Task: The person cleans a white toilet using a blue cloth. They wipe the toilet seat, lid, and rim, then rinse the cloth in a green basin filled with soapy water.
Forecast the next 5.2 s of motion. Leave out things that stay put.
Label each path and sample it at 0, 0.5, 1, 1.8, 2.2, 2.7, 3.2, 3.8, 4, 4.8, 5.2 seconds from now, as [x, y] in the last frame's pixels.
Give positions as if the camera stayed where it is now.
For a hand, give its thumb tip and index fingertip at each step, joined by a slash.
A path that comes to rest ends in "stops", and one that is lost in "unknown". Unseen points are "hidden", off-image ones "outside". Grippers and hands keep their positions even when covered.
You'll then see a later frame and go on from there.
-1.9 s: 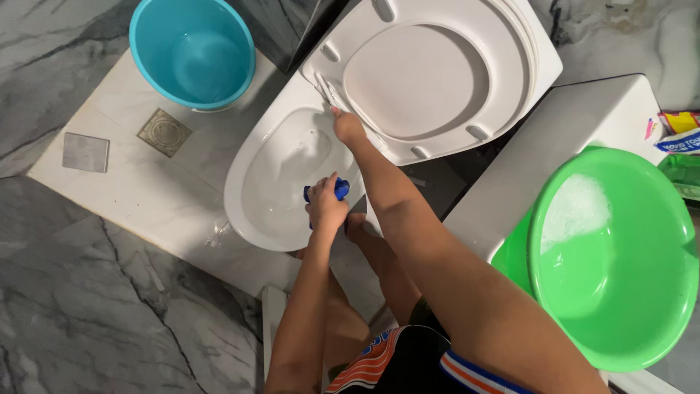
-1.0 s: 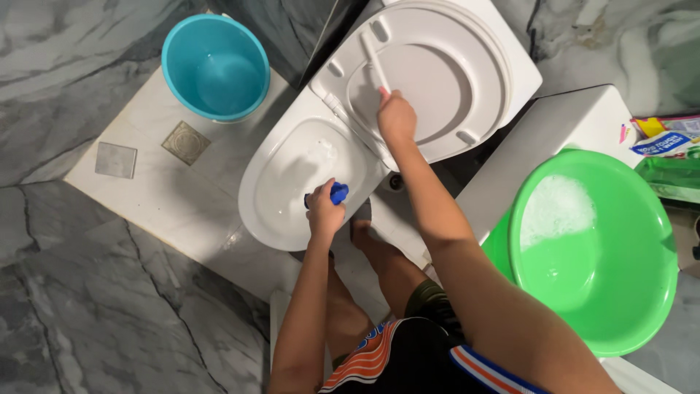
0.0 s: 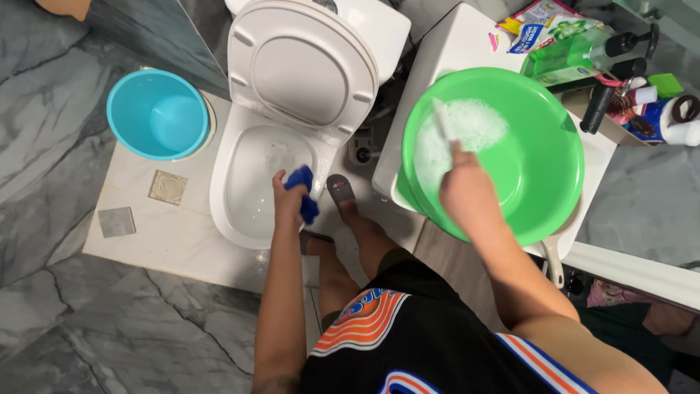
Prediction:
blue cloth: [303, 190] [335, 170] [317, 167] [323, 162] [337, 27] [277, 18] [364, 55] [307, 29] [283, 37] [268, 89] [274, 50]
white scrub brush: [446, 125] [437, 168] [437, 168] [437, 168] hidden hidden hidden hidden hidden hidden hidden
left hand: [304, 190]/[284, 170] [314, 184]/[321, 139] [297, 189]/[311, 147] [312, 159]/[304, 143] [313, 163]/[293, 146] [316, 159]/[297, 143] [319, 161]/[306, 143] [320, 166]/[311, 149] [310, 172]/[301, 155] [293, 186]/[288, 174] [290, 185]/[286, 171]
right hand: [452, 173]/[453, 140] [353, 153]/[370, 122] [349, 133]/[320, 146] [327, 157]/[323, 145] [353, 54]/[326, 34] [279, 63]/[265, 45] [367, 81]/[347, 61] [302, 51]/[283, 35] [274, 59]/[260, 48] [257, 108]/[254, 99] [270, 78]/[267, 71]

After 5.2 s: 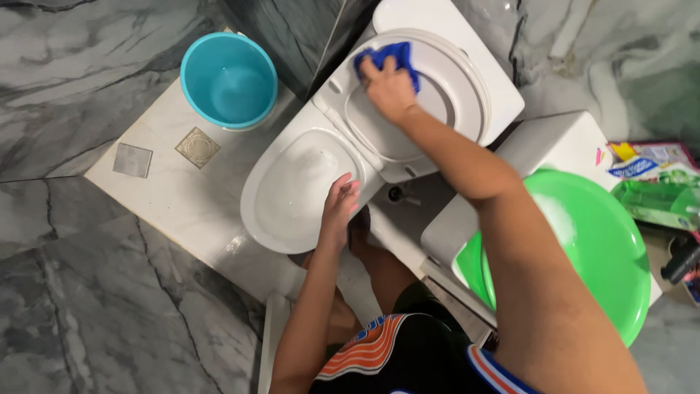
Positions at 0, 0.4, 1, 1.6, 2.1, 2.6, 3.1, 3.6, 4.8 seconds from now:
blue cloth: [390, 61] [407, 55] [356, 92] [350, 125] [365, 151] [398, 170] [420, 175] [393, 172] [448, 160]
left hand: [353, 192]/[349, 176] [358, 196]/[357, 180] [340, 185]/[339, 172] [326, 182]/[324, 167] [339, 193]/[337, 178] [363, 195]/[363, 180] [378, 196]/[379, 182] [387, 180]/[387, 165] [455, 157]/[459, 155]
right hand: [373, 84]/[372, 76] [395, 69]/[384, 44] [344, 97]/[339, 75] [338, 128]/[334, 115] [357, 158]/[350, 145] [389, 179]/[391, 166] [414, 177]/[413, 170] [386, 182]/[393, 172] [427, 213]/[442, 204]

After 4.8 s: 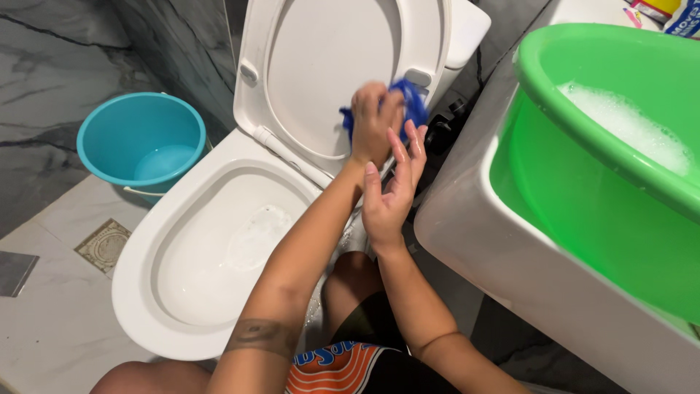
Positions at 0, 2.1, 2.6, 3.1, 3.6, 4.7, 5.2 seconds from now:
blue cloth: [394, 107] outside [451, 24] outside [455, 3] [296, 23] [287, 79]
left hand: [404, 104]/[403, 88] outside [429, 43]/[457, 19] outside [451, 13]/outside [294, 11]/outside [278, 51]/[268, 39]
right hand: [370, 167]/[386, 134] [344, 172]/[372, 130] [349, 168]/[376, 129] [358, 171]/[384, 135] [370, 177]/[393, 141] [344, 181]/[357, 142] [324, 194]/[335, 151]

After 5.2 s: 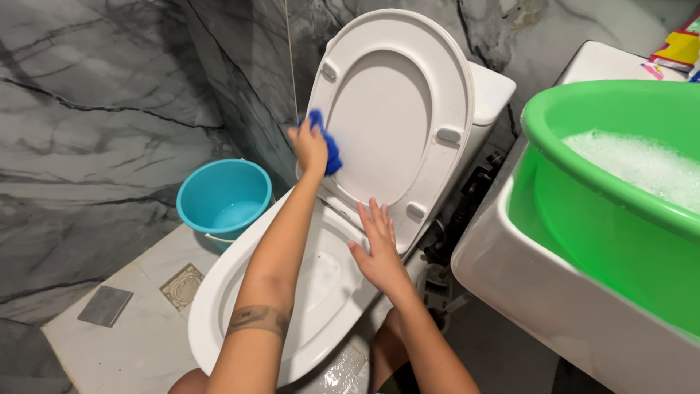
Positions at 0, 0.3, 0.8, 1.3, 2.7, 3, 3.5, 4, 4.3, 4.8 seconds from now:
blue cloth: [324, 144] [349, 83] [435, 113] [413, 179] [372, 234] [318, 192] [385, 254] [317, 195] [324, 207] [358, 224]
left hand: [317, 123]/[309, 115] [346, 69]/[340, 54] [419, 133]/[442, 113] [408, 204]/[419, 176] [363, 220]/[360, 219] [306, 180]/[303, 177] [385, 249]/[380, 244] [306, 179]/[298, 175] [312, 192]/[307, 189] [356, 223]/[350, 219]
right hand: [352, 242]/[361, 204] [357, 240]/[366, 204] [382, 235]/[381, 215] [383, 242]/[382, 226] [387, 257]/[385, 243] [386, 258]/[382, 245] [384, 258]/[380, 246] [391, 261]/[387, 251] [382, 254]/[378, 245] [387, 244]/[383, 235]

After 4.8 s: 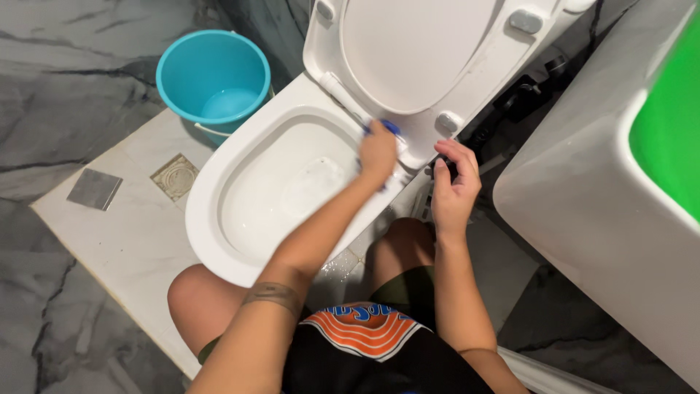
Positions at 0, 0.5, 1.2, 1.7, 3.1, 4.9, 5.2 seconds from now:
blue cloth: [385, 134] [404, 150] [435, 168] [454, 150] hidden hidden hidden
white toilet seat ring: [421, 42] [421, 42] [421, 42] [421, 42] [421, 42] [263, 149] [257, 163]
left hand: [383, 132]/[375, 127] [408, 146]/[399, 134] [437, 142]/[437, 145] [445, 151]/[452, 135] unknown
right hand: [439, 161]/[437, 149] [438, 164]/[435, 153] [457, 169]/[455, 157] [464, 158]/[465, 145] [479, 136]/[487, 117] [339, 232]/[339, 212] [333, 245]/[324, 225]

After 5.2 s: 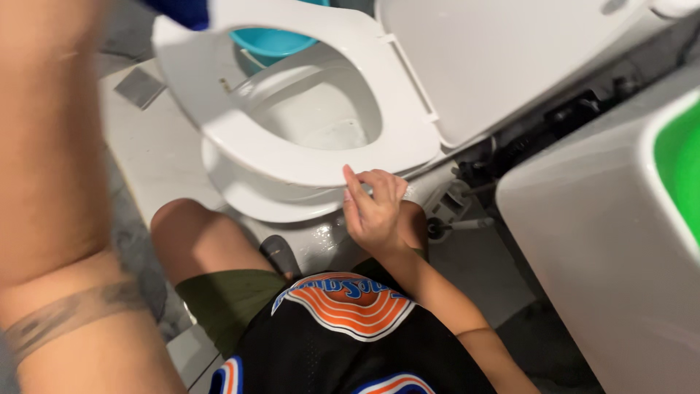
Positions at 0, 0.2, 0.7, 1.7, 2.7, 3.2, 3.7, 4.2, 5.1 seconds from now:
blue cloth: hidden hidden [293, 46] [233, 128] [257, 152] [297, 175] [300, 181] [298, 181] [424, 138]
white toilet seat ring: [301, 88] [299, 89] [298, 104] [295, 108] [298, 117] [296, 118] [299, 119] [303, 118] [308, 120]
right hand: [348, 191]/[346, 167] [356, 195]/[345, 167] [345, 203]/[329, 177] [336, 204]/[319, 183] [329, 211]/[313, 195] [327, 211]/[319, 202] [327, 211]/[322, 204] [328, 214]/[323, 204] [446, 183]/[441, 168]

